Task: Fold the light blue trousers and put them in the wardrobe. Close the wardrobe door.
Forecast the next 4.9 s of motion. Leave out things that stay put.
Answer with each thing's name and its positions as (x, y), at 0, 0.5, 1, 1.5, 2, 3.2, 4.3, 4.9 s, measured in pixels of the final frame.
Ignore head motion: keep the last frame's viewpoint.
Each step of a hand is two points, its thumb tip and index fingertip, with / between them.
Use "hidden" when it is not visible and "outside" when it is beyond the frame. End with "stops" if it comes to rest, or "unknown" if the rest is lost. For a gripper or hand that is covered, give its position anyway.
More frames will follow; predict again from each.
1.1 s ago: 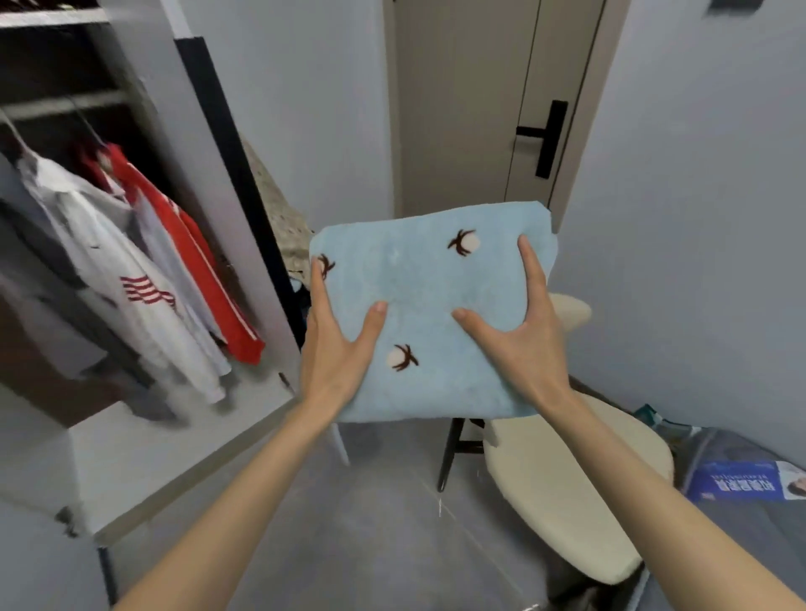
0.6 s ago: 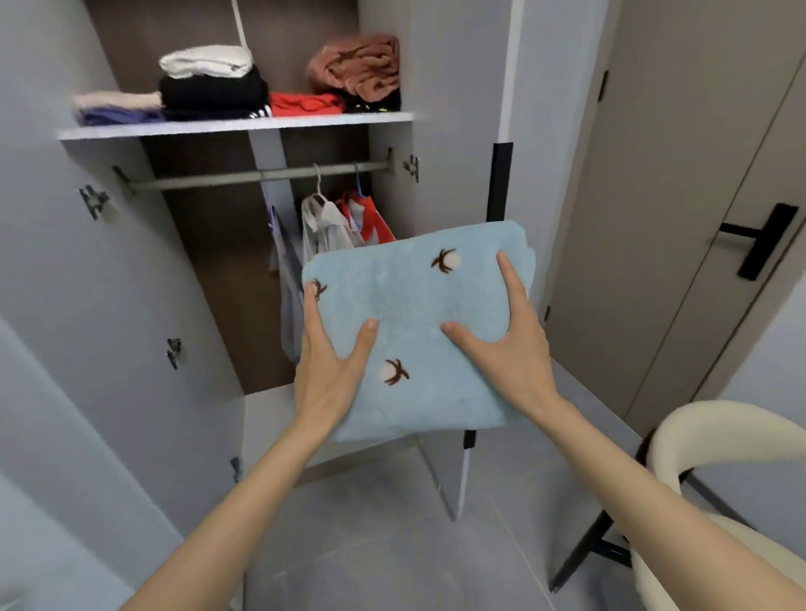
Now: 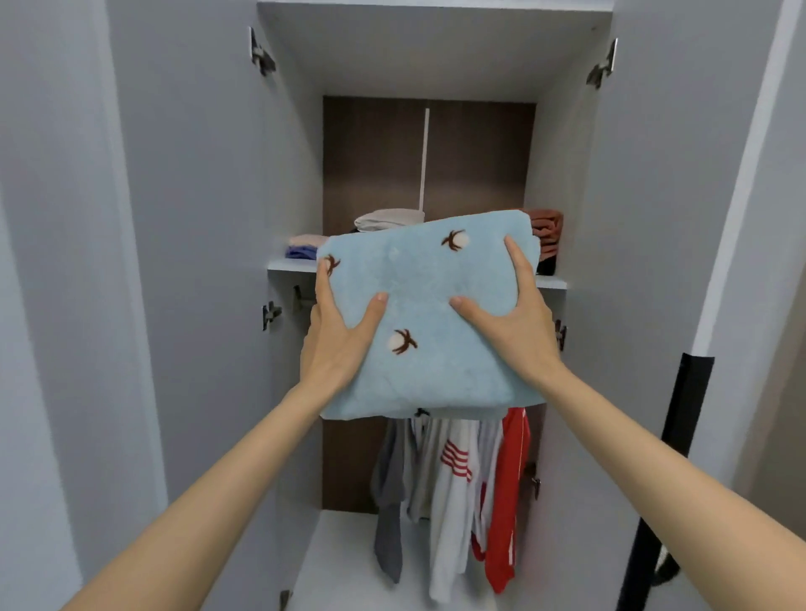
light blue folded trousers: (428, 315) (398, 236) (326, 182) (326, 180) (325, 205) (326, 226) (322, 221) (322, 221)
left hand: (386, 291)/(323, 250) (366, 209)/(312, 186) (301, 166)/(253, 150) (318, 173)/(270, 159) (326, 200)/(280, 189) (314, 194)/(309, 185) (319, 252)/(316, 229) (171, 332)/(126, 286)
right hand: (454, 295)/(512, 232) (418, 209)/(452, 167) (339, 158)/(359, 123) (332, 146)/(337, 120) (323, 173)/(321, 154) (339, 198)/(332, 191) (383, 257)/(377, 250) (199, 248)/(201, 236)

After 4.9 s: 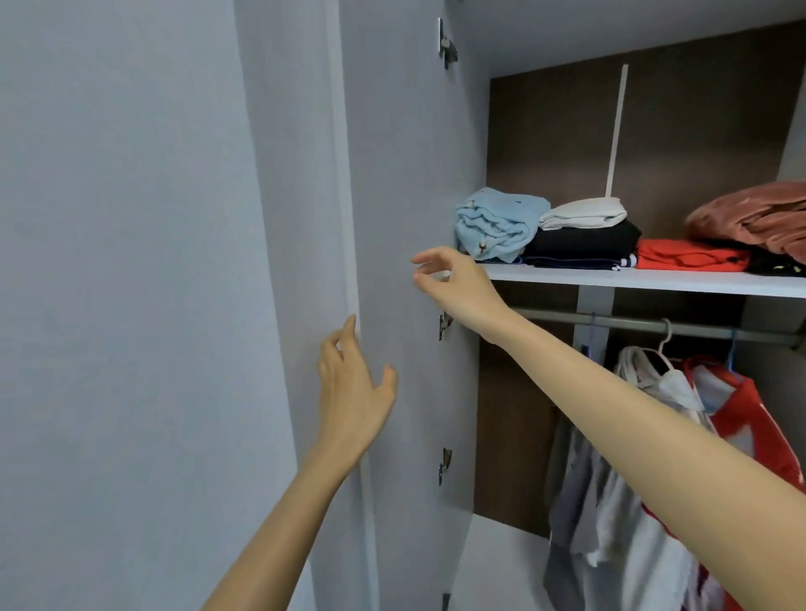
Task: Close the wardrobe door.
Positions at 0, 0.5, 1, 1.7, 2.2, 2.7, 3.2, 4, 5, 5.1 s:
plain white wardrobe door: (403, 353) (384, 332) (431, 322) (532, 289) (533, 279) (524, 277) (594, 344) stops
left hand: (389, 364)/(349, 315) (370, 374)/(362, 342) (444, 358)/(438, 337) (612, 335)/(541, 282) (618, 317)/(550, 273) (590, 309)/(554, 273) (619, 321)/(614, 289) outside outside outside
right hand: (415, 273)/(413, 259) (340, 260)/(381, 208) (437, 259)/(436, 234) (623, 247)/(617, 235) (627, 240)/(625, 220) (637, 246)/(640, 232) (703, 271)/(694, 262) outside outside outside

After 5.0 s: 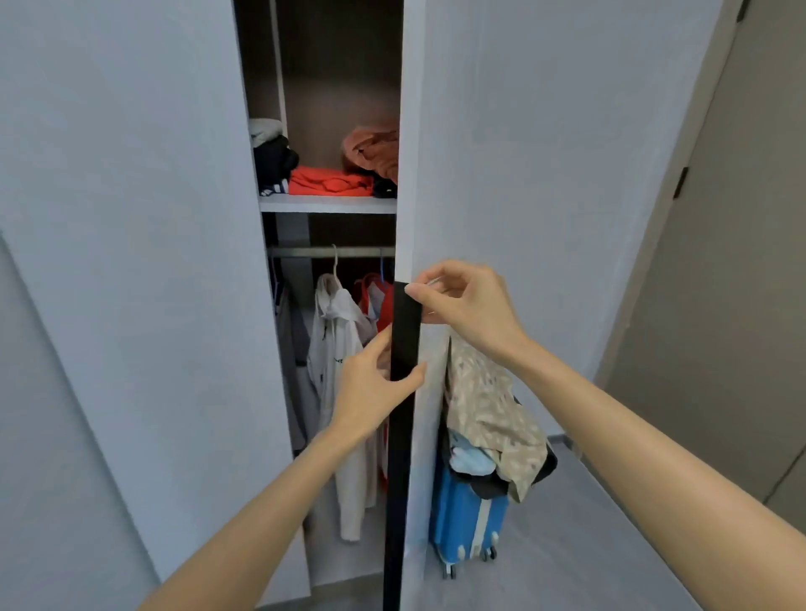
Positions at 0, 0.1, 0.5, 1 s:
white wardrobe door with black handle: (422, 290) (405, 294) (380, 252) (385, 236)
left hand: (426, 364)/(409, 324) (381, 357)/(371, 331) (285, 306)/(271, 285) (277, 280)/(237, 230)
right hand: (409, 287)/(412, 291) (368, 277)/(363, 284) (268, 245)/(267, 246) (262, 227)/(261, 229)

